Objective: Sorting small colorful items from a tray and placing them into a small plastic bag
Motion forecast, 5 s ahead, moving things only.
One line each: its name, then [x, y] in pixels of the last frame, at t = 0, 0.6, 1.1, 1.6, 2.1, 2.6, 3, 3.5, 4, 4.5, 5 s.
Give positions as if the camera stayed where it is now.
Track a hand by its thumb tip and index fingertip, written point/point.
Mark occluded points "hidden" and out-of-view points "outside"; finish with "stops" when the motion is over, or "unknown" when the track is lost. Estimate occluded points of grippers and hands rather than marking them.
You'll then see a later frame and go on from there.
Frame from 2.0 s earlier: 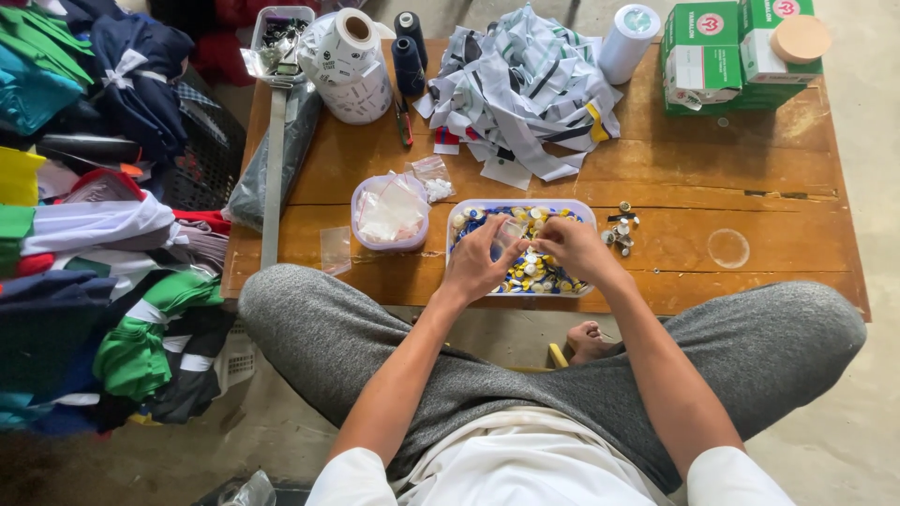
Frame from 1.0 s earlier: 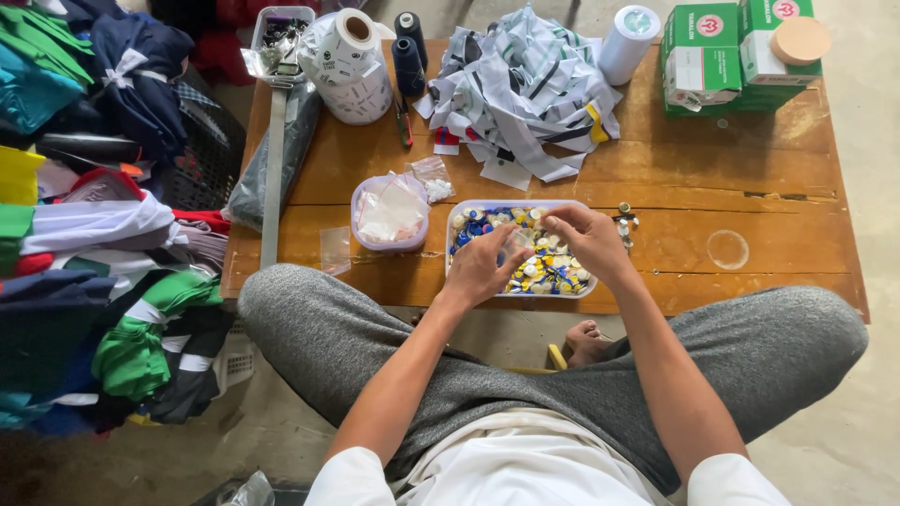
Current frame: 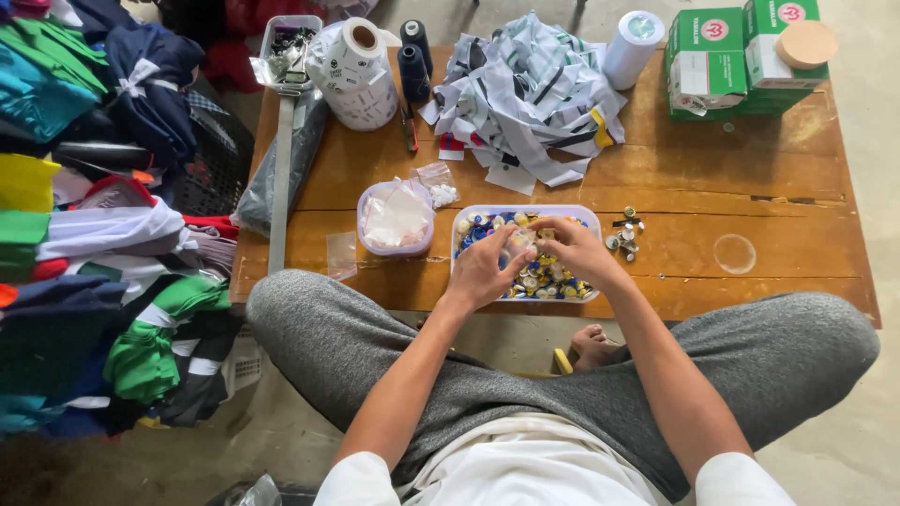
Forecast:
left hand: [533, 254]/[519, 231] [531, 251]/[519, 231] [530, 252]/[518, 232] [531, 253]/[519, 233] [536, 258]/[525, 234] [539, 267]/[529, 242] [537, 263]/[525, 238] [537, 273]/[531, 250] [540, 274]/[528, 258] [537, 268]/[534, 254] [530, 263]/[524, 259]
right hand: [541, 243]/[530, 223] [545, 256]/[533, 220] [538, 254]/[530, 242] [537, 261]/[526, 244] [546, 244]/[541, 233] [534, 246]/[530, 235] [528, 258]/[528, 248] [549, 239]/[544, 228] stops

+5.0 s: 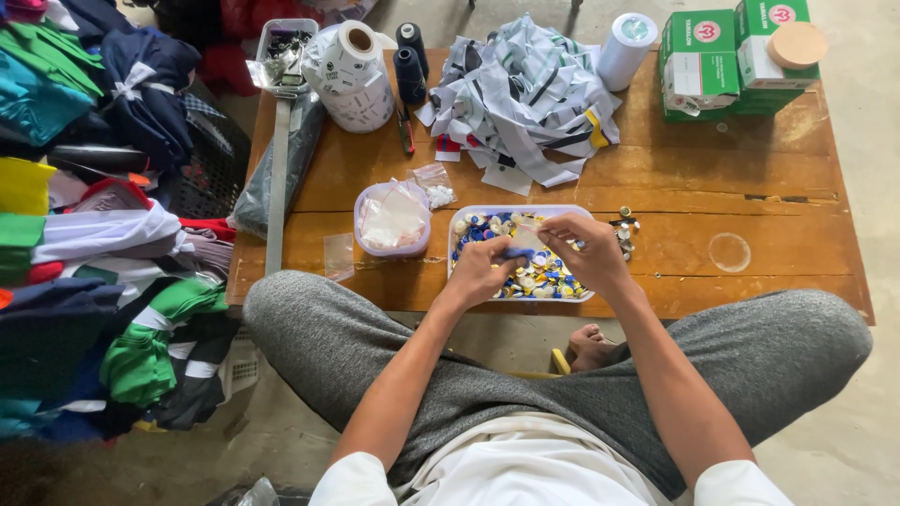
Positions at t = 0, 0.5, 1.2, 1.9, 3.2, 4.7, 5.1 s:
left hand: [527, 263]/[521, 259] [534, 276]/[528, 256] [531, 267]/[528, 258] [537, 261]/[518, 226] [524, 247]/[510, 224] [525, 247]/[517, 226] [530, 253]/[518, 227]
right hand: [542, 237]/[538, 227] [541, 237]/[538, 229] [540, 238]/[540, 228] [538, 248]/[531, 233] [527, 257]/[525, 245] [538, 262]/[533, 256] [543, 251]/[537, 243]

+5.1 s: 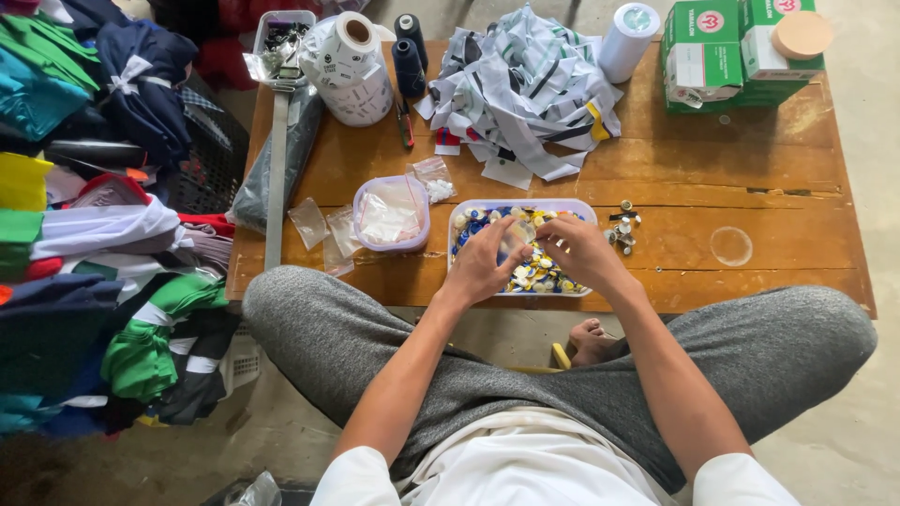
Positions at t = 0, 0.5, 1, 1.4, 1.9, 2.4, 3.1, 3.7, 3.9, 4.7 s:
right hand: [543, 245]/[537, 237] [533, 242]/[530, 228] [535, 252]/[535, 244] [526, 271]/[535, 257] [537, 246]/[534, 238] [555, 234]/[538, 224] [540, 241]/[532, 227] stops

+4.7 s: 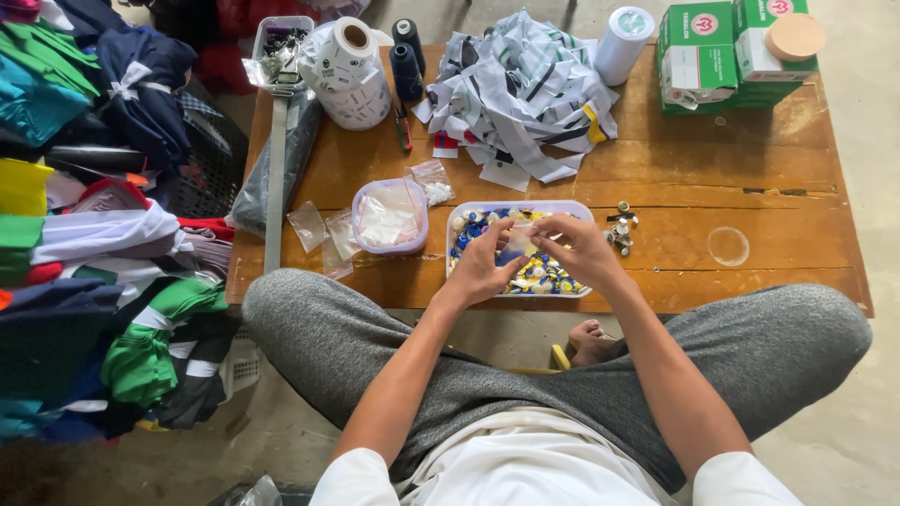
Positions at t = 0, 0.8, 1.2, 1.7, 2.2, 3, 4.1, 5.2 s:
left hand: [528, 262]/[516, 224] [534, 268]/[521, 259] [525, 266]/[517, 259] [532, 270]/[527, 261] [531, 269]/[531, 255] [531, 250]/[513, 230] [524, 242]/[511, 228] [528, 250]/[509, 228]
right hand: [534, 242]/[528, 230] [533, 244]/[527, 228] [530, 248]/[526, 235] [535, 245]/[529, 233] [531, 246]/[527, 235] [540, 230]/[535, 216] [547, 229]/[538, 224] [532, 262]/[531, 249]

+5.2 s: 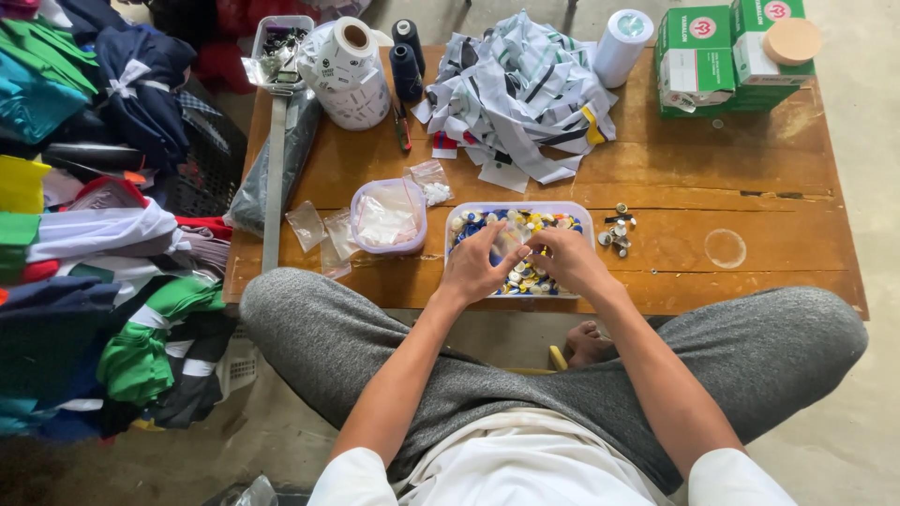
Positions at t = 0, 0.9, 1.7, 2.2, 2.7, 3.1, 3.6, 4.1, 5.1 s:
right hand: [531, 262]/[530, 250] [532, 245]/[531, 231] [533, 243]/[530, 230] [540, 230]/[537, 218] [524, 261]/[529, 253] [539, 251]/[532, 235] [545, 250]/[539, 235] [543, 258]/[541, 246] [550, 237]/[543, 223]

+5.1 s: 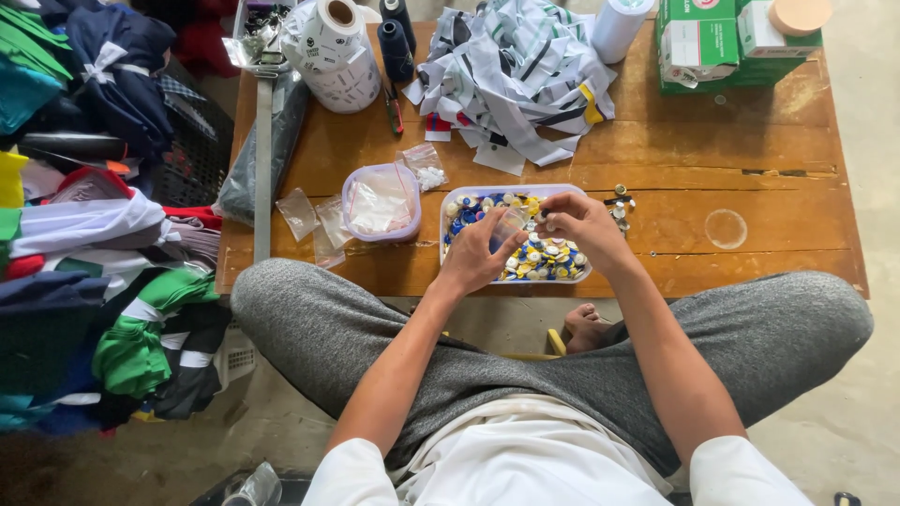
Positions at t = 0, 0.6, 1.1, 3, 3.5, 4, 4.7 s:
right hand: [547, 220]/[540, 206] [553, 220]/[543, 202] [524, 257]/[520, 249] unknown

